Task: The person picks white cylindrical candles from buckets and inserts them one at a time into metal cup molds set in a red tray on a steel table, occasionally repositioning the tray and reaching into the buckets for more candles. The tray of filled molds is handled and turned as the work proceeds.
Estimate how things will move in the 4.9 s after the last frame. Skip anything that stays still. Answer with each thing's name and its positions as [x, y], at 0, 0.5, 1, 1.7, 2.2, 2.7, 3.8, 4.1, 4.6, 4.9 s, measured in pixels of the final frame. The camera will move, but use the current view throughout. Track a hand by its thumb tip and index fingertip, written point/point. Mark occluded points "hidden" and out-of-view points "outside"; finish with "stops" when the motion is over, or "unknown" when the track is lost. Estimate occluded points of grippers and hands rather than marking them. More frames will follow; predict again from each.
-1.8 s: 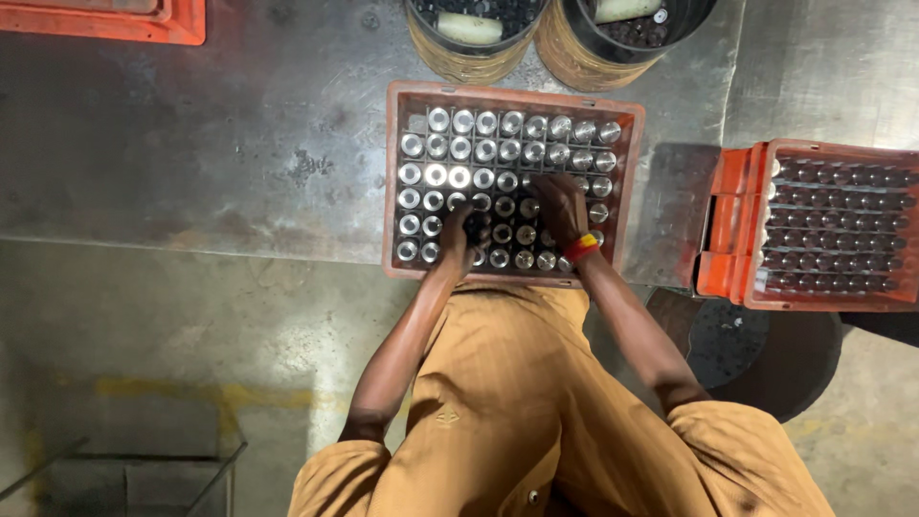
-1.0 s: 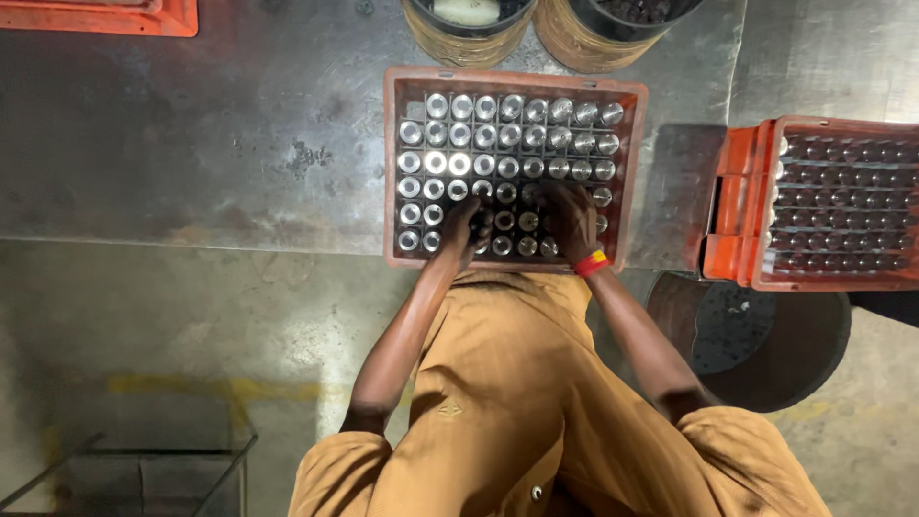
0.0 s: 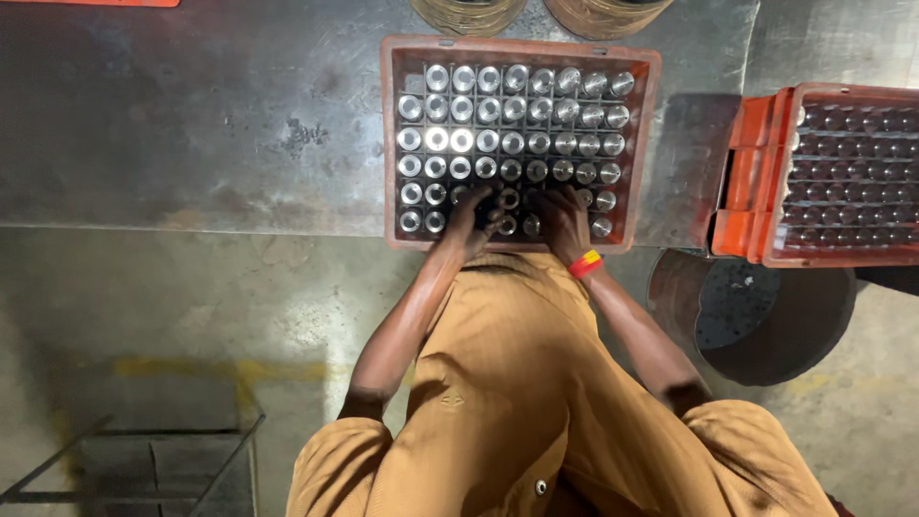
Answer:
handful of small black caps: [487, 211] [499, 208] [488, 220] [495, 226] [504, 217] [494, 214] [503, 218] [529, 221] [513, 221] [535, 217]
left hand: [487, 185]/[496, 187] [501, 187]/[500, 178] [478, 201]/[494, 206] [494, 210]/[504, 207] [505, 201]/[508, 201] [486, 190]/[496, 201] [503, 198]/[517, 198] [538, 215]/[543, 204] [513, 198]/[521, 200] [540, 209]/[547, 201]
right hand: [540, 213]/[529, 197] [545, 201]/[545, 180] [550, 225]/[555, 217] [539, 231]/[546, 214] [567, 204]/[567, 190] [545, 213]/[541, 197] [536, 227]/[538, 217] [548, 228]/[549, 206] [569, 201]/[565, 189] [561, 223]/[565, 199]

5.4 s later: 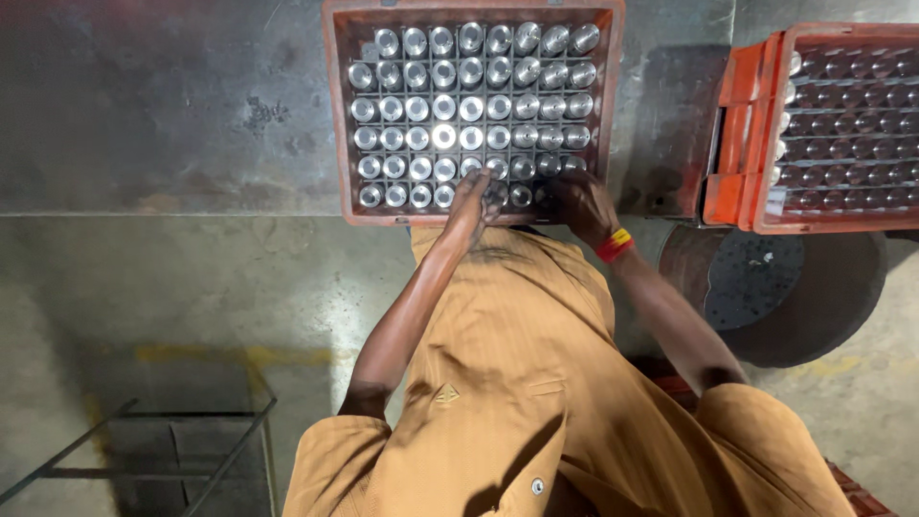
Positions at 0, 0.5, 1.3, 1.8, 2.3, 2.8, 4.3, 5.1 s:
handful of small black caps: [492, 195] [516, 194] [507, 193] [498, 194] hidden hidden hidden hidden
handful of small black caps: hidden hidden hidden hidden hidden hidden outside [468, 185]
left hand: [486, 173]/[495, 177] [526, 187]/[532, 171] [516, 173]/[524, 170] [505, 171]/[514, 171] [484, 139]/[492, 140] outside outside [458, 160]/[476, 166]
right hand: [549, 210]/[547, 193] [544, 198]/[543, 180] [572, 172]/[576, 162] [581, 202]/[576, 184] [570, 203]/[565, 192] [592, 135]/[601, 121] [588, 129]/[592, 118] [553, 139]/[554, 124]

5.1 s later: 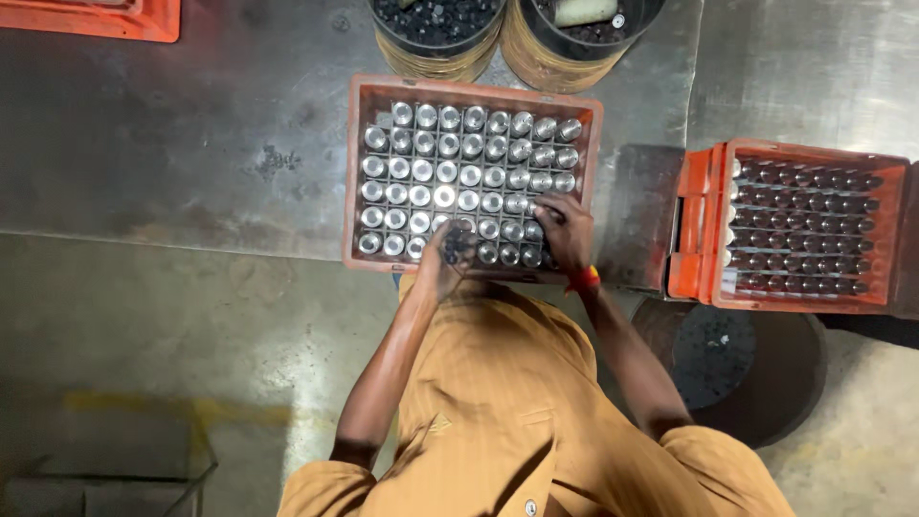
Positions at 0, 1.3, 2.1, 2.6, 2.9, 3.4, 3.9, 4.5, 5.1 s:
handful of small black caps: [457, 244] [464, 237] [474, 238] [465, 244] [468, 229] [483, 234] [471, 236] [482, 223] [474, 236]
left hand: [450, 221]/[466, 228] [461, 208]/[471, 220] [476, 215]/[489, 216] [459, 217]/[471, 225] [458, 202]/[477, 211] [480, 210]/[495, 197] [472, 206]/[478, 219] [483, 201]/[493, 206] [468, 211]/[490, 216]
right hand: [537, 209]/[539, 197] [534, 208]/[529, 202] [525, 217]/[528, 205] [553, 223]/[546, 211] [546, 217]/[541, 203] [539, 206]/[529, 193] [557, 191]/[554, 181] [557, 192]/[555, 179] [555, 190]/[563, 184]

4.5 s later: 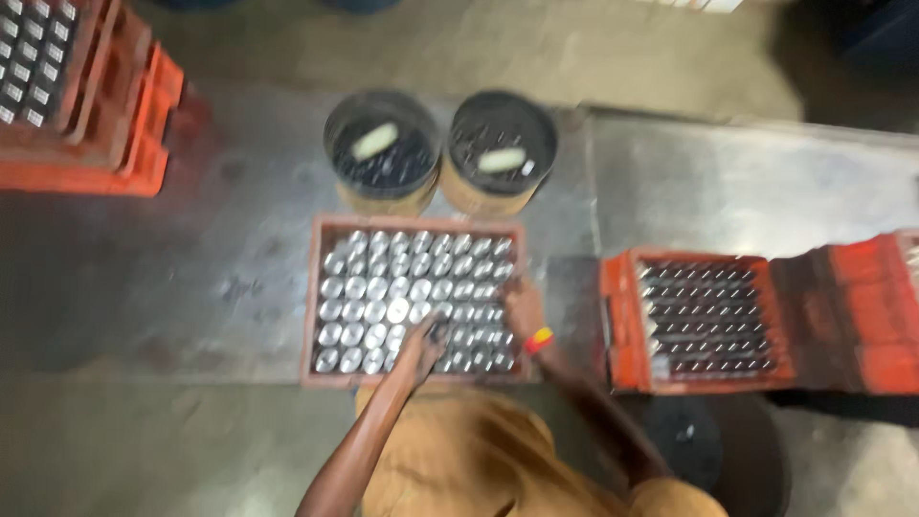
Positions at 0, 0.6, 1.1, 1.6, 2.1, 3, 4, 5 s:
handful of small black caps: [435, 333] [429, 347] [426, 348] [428, 338] [415, 336] [410, 342] [397, 310] hidden
left hand: [435, 313]/[445, 316] [422, 323]/[443, 327] [423, 324]/[438, 331] [426, 317]/[433, 311] [410, 312]/[418, 299] [405, 319]/[420, 315] [412, 303]/[414, 300] [402, 208]/[402, 192]
right hand: [501, 300]/[497, 289] [498, 299]/[504, 293] [488, 305]/[478, 289] [479, 296]/[476, 285] [443, 296]/[442, 281] [458, 274]/[461, 258] [484, 284]/[472, 268] [506, 284]/[512, 264]

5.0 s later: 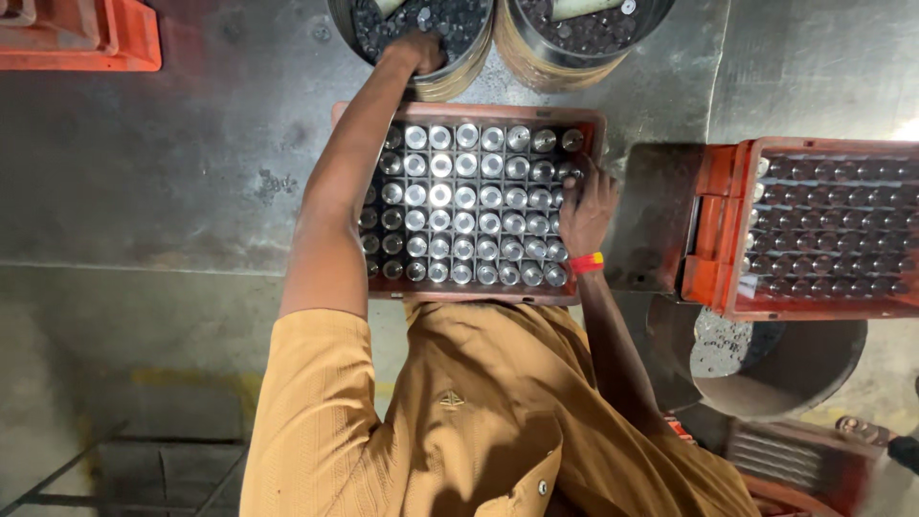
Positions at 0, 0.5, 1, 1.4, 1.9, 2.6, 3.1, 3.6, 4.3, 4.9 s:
handful of small black caps: hidden [421, 17] [403, 18] [480, 213] [462, 258] [493, 236] [475, 253] [498, 229] [474, 241] [477, 234]
left hand: [448, 67]/[448, 40] outside outside [491, 204]/[499, 183] [456, 237]/[469, 237] [502, 231]/[506, 235] [472, 227]/[478, 223] [495, 216]/[500, 209] [463, 212]/[476, 221] [470, 202]/[483, 228]
right hand: [571, 180]/[583, 154] [568, 172]/[578, 150] [568, 168]/[578, 146] [555, 218]/[553, 201] [575, 188]/[572, 176] [516, 236]/[519, 220] [572, 124]/[582, 124] [526, 210]/[524, 201] [557, 131]/[553, 124] [515, 190]/[512, 178]

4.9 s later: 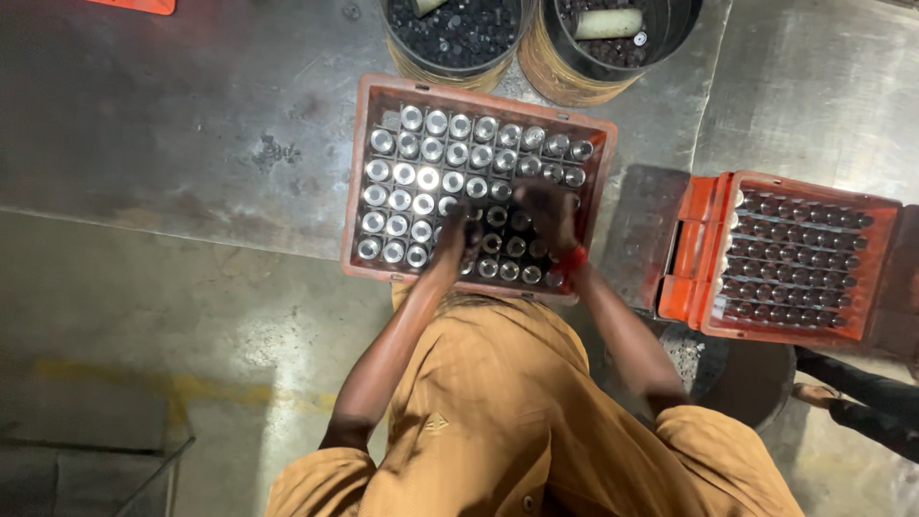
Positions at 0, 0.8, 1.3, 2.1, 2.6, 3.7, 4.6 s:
white plastic cylinder: [428, 4] [428, 4] outside [420, 250] [425, 250] [526, 231] [574, 248]
left hand: [468, 202]/[478, 229] [466, 42]/[480, 44] [448, 11]/outside [426, 243]/[422, 228] [415, 216]/[435, 214] [494, 228]/[496, 227] [377, 146]/[363, 152]
right hand: [516, 193]/[514, 182] [573, 195]/[581, 175] [530, 230]/[549, 207] [478, 253]/[493, 213] [469, 239]/[490, 206] [530, 241]/[554, 198] [563, 252]/[611, 219]

